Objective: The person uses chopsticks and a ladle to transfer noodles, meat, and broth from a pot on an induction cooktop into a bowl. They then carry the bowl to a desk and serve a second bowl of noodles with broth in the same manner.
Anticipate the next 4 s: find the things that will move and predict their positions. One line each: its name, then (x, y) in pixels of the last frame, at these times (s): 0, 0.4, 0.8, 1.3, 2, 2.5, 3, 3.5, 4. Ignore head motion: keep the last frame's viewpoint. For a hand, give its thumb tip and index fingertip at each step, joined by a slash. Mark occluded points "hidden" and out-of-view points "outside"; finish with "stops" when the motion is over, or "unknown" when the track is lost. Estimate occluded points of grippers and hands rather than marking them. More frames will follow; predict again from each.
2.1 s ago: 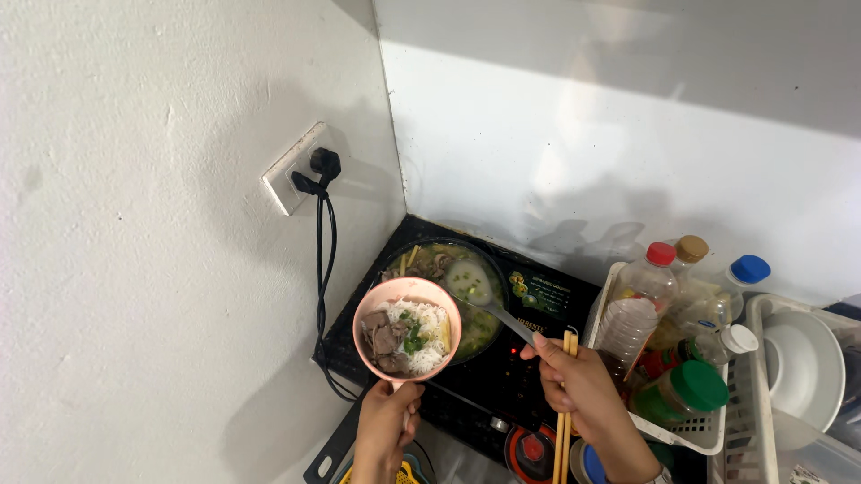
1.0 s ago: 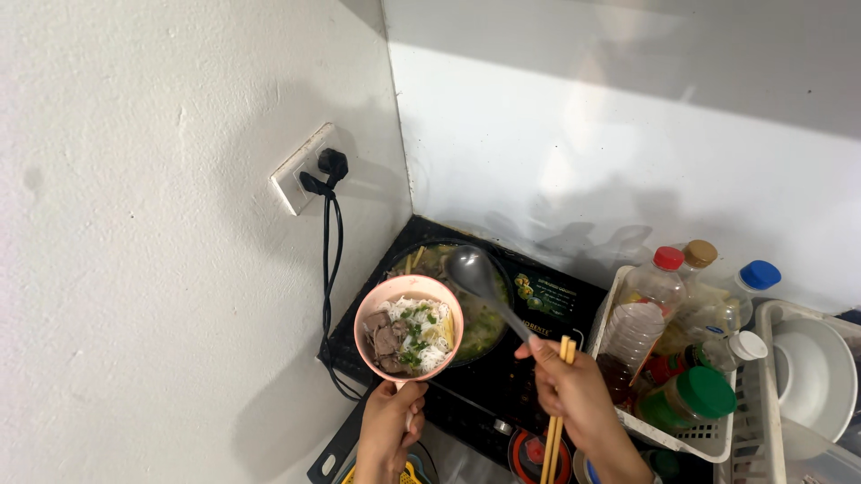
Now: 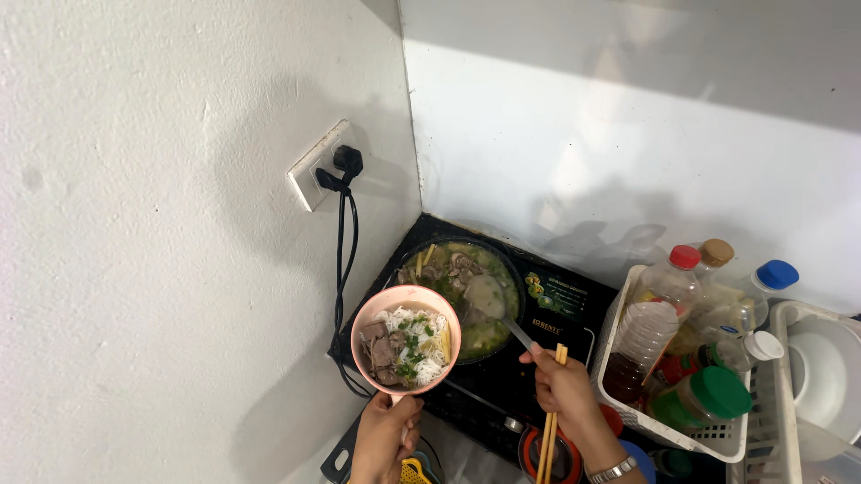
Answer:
pink handled bowl of noodles and meat: (405, 339) (405, 335) (407, 332) (412, 332) (414, 327) (410, 329) (389, 342) (375, 345) (379, 344)
gray ladle: (498, 309) (496, 303) (497, 303) (494, 300) (451, 316) (470, 305) (509, 308) (505, 317) (499, 314)
pair of wooden chopsticks: (552, 417) (556, 413) (558, 415) (567, 413) (534, 388) (556, 418) (566, 425) (575, 426) (558, 419)
left hand: (416, 403)/(414, 399) (417, 397)/(414, 396) (418, 393)/(416, 393) (421, 390)/(421, 392) (424, 385)/(424, 388) (421, 387)/(422, 388) (403, 403)/(399, 400) (389, 410)/(389, 402) (392, 408)/(392, 404)
right hand: (537, 346)/(525, 362) (543, 342)/(527, 359) (545, 341)/(529, 358) (550, 342)/(534, 359) (507, 376)/(506, 377) (530, 352)/(514, 370) (536, 348)/(527, 362) (533, 356)/(528, 378) (543, 350)/(528, 365)

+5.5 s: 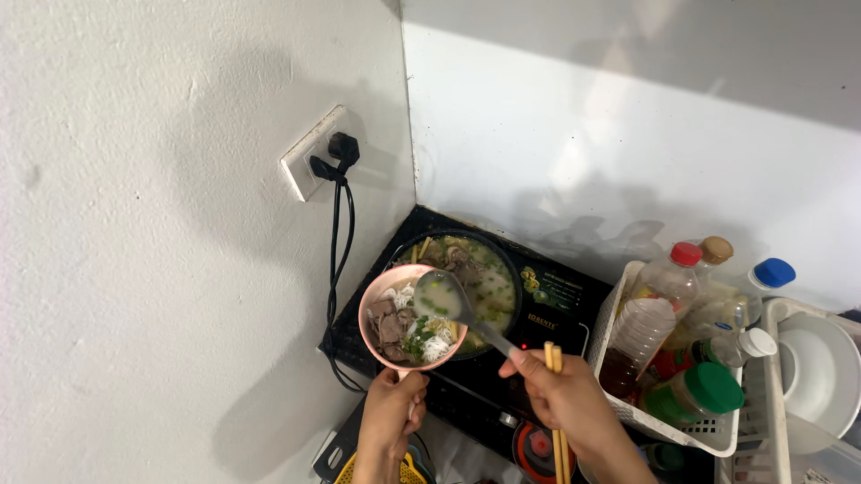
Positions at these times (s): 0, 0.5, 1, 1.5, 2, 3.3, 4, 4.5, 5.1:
pink handled bowl of noodles and meat: (413, 319) (414, 321) (414, 321) (418, 323) (421, 332) (450, 482) outside outside outside
gray ladle: (460, 311) (457, 299) (489, 282) (510, 298) (502, 306) (593, 348) (593, 348) hidden hidden
pair of wooden chopsticks: (558, 415) (536, 371) (562, 406) (571, 409) (536, 362) outside outside outside hidden
left hand: (422, 378)/(420, 378) (424, 382)/(421, 381) (424, 382)/(419, 380) (429, 387)/(421, 383) (428, 396)/(427, 393) outside outside outside outside
right hand: (523, 353)/(509, 377) (506, 359)/(513, 373) (548, 334)/(528, 348) (536, 337)/(530, 354) (512, 355)/(528, 378) outside/(557, 474) outside outside unknown

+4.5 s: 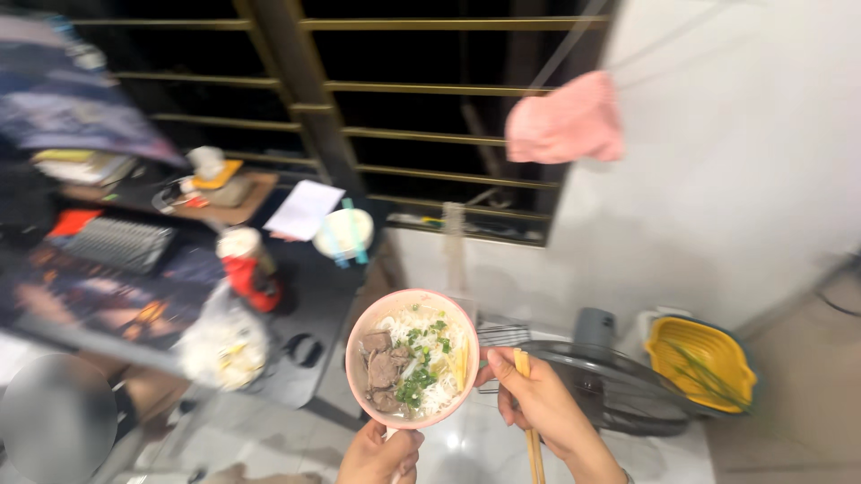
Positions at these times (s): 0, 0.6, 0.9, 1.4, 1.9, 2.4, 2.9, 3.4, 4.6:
pink handled bowl of noodles and meat: (412, 359) (267, 395) (234, 401) (166, 405) (165, 402) (162, 411) (169, 399) (171, 367) (120, 328)
pair of wooden chopsticks: (530, 425) (346, 409) (292, 406) (239, 399) (233, 405) (250, 410) (246, 406) (247, 393) (211, 371)
left hand: (416, 440)/(415, 410) (282, 462)/(286, 439) (249, 464)/(251, 443) (187, 464)/(187, 442) (171, 465)/(178, 442) (167, 457)/(174, 435) (168, 450)/(175, 427) (162, 421)/(173, 403) (128, 362)/(129, 362)
right hand: (495, 356)/(477, 363) (305, 362)/(297, 372) (248, 365)/(246, 390) (191, 356)/(194, 373) (200, 355)/(202, 367) (223, 365)/(227, 372) (218, 363)/(222, 370) (221, 352)/(224, 358) (189, 347)/(187, 354)

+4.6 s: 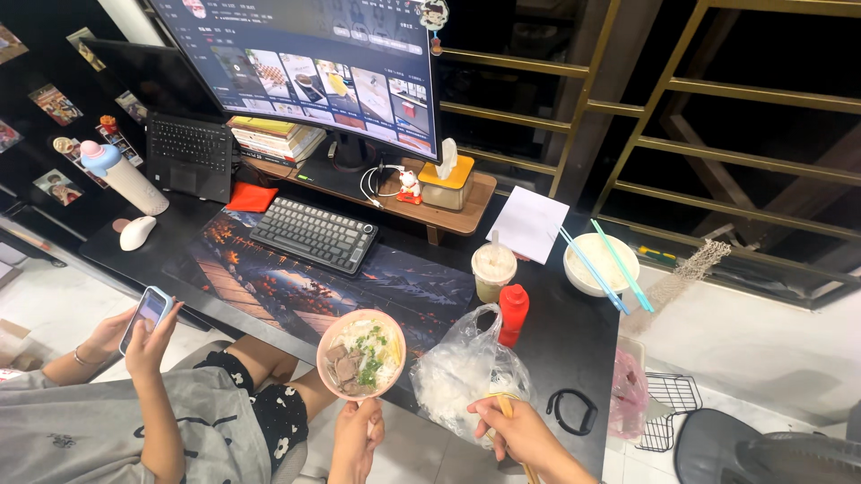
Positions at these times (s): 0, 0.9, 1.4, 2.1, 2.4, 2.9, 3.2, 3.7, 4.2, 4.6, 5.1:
pink handled bowl of noodles and meat: (361, 355) (450, 399) (517, 392) (496, 388) (469, 398) (472, 410) (478, 403) (468, 410) (452, 404) (438, 398) (408, 396)
pair of wooden chopsticks: (521, 446) (677, 454) (772, 475) (713, 440) (684, 436) (670, 423) (649, 398) (646, 402) (659, 420) (642, 439) (586, 445)
left hand: (377, 401)/(373, 400) (350, 381)/(349, 356) (364, 334)/(382, 309) (507, 463)/(499, 428) (490, 464)/(481, 431) (494, 463)/(482, 432) (497, 463)/(482, 432) (492, 462)/(477, 431) (480, 459)/(465, 430) (462, 455)/(447, 427) (432, 465)/(428, 435)
right hand: (483, 407)/(470, 411) (642, 386)/(619, 381) (734, 401)/(705, 393) (674, 385)/(649, 381) (640, 384)/(620, 384) (618, 367)/(600, 353) (595, 342)/(588, 314) (594, 347)/(587, 323) (607, 372)/(590, 367) (589, 392)/(570, 386) (551, 441)/(534, 437)

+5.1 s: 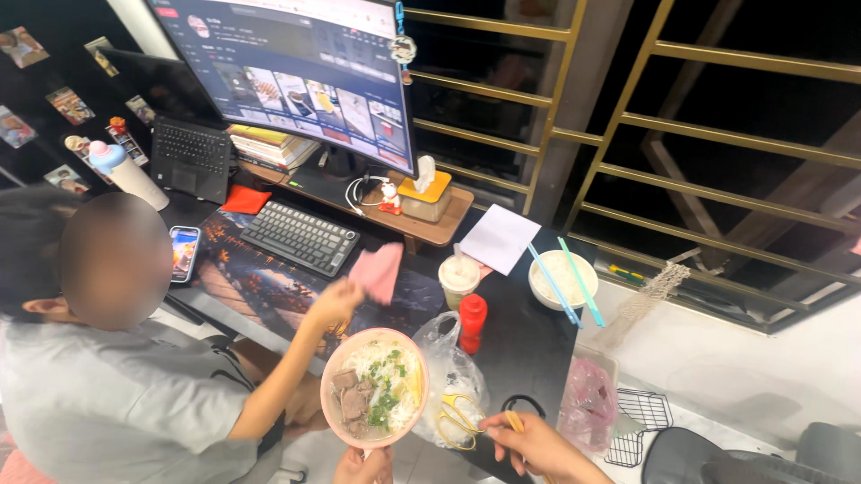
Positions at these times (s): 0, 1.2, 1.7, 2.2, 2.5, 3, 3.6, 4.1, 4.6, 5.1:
pink handled bowl of noodles and meat: (374, 387) (317, 347) (319, 337) (314, 327) (310, 324) (301, 325) (302, 312) (307, 310) (292, 288) (292, 288)
pair of wooden chopsticks: (525, 438) (532, 447) (440, 400) (441, 414) (449, 423) (430, 407) (390, 380) (391, 375) (406, 379) (611, 460)
left hand: (389, 451)/(389, 425) (333, 398)/(334, 398) (335, 384)/(333, 386) (333, 373)/(331, 378) (332, 369)/(330, 370) (323, 371)/(321, 372) (321, 358)/(320, 358) (328, 355)/(327, 357) (324, 370)/(301, 373) (565, 413)/(570, 401)
right hand: (494, 432)/(481, 429) (502, 447)/(494, 440) (415, 403)/(407, 378) (416, 425)/(406, 396) (427, 437)/(414, 412) (405, 415)/(396, 394) (364, 382)/(361, 376) (367, 374)/(367, 369) (382, 370)/(375, 371) (592, 384)/(560, 380)

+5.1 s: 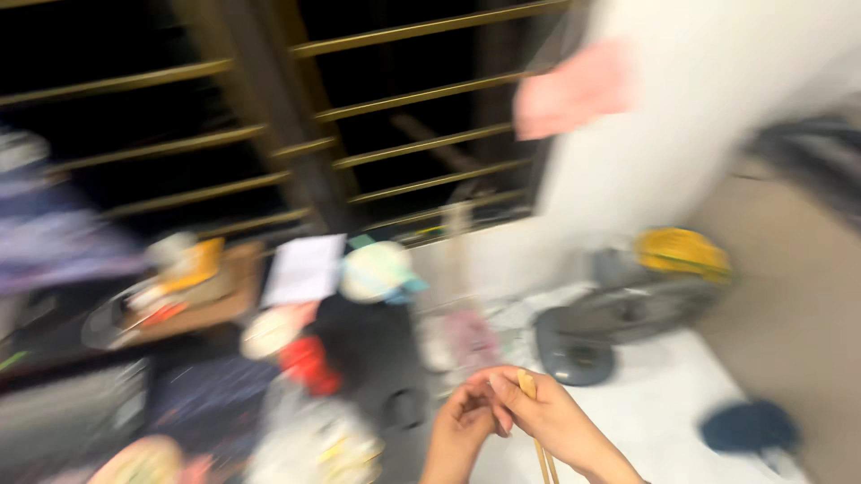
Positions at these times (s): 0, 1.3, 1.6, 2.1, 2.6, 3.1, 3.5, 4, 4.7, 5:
pair of wooden chopsticks: (540, 437) outside outside (627, 271) (441, 288) (417, 302) (437, 350) (434, 314) (467, 298) (479, 286)
blue and green plastic chopsticks: (386, 273) (386, 273) (386, 273) (386, 273) (391, 257) (366, 266) (293, 362) (265, 416) (265, 406) (265, 406)
white bowl of noodles: (375, 272) (375, 272) (375, 272) (375, 272) (375, 272) (375, 272) (375, 272) (375, 272) (392, 240) (399, 242)
left hand: (493, 407)/(494, 392) outside (741, 257)/(746, 268) (427, 319)/(422, 336) (410, 299)/(418, 303) (391, 313)/(396, 310) (332, 412)/(330, 408) (259, 442)/(249, 451) (262, 437)/(248, 449) (271, 439)/(254, 451)
right hand: (496, 378)/(472, 386) outside outside (566, 256)/(555, 267) (425, 290)/(433, 296) (402, 307)/(398, 307) (368, 401)/(357, 401) (420, 321)/(421, 324) (428, 269)/(427, 278) (441, 266)/(442, 278)

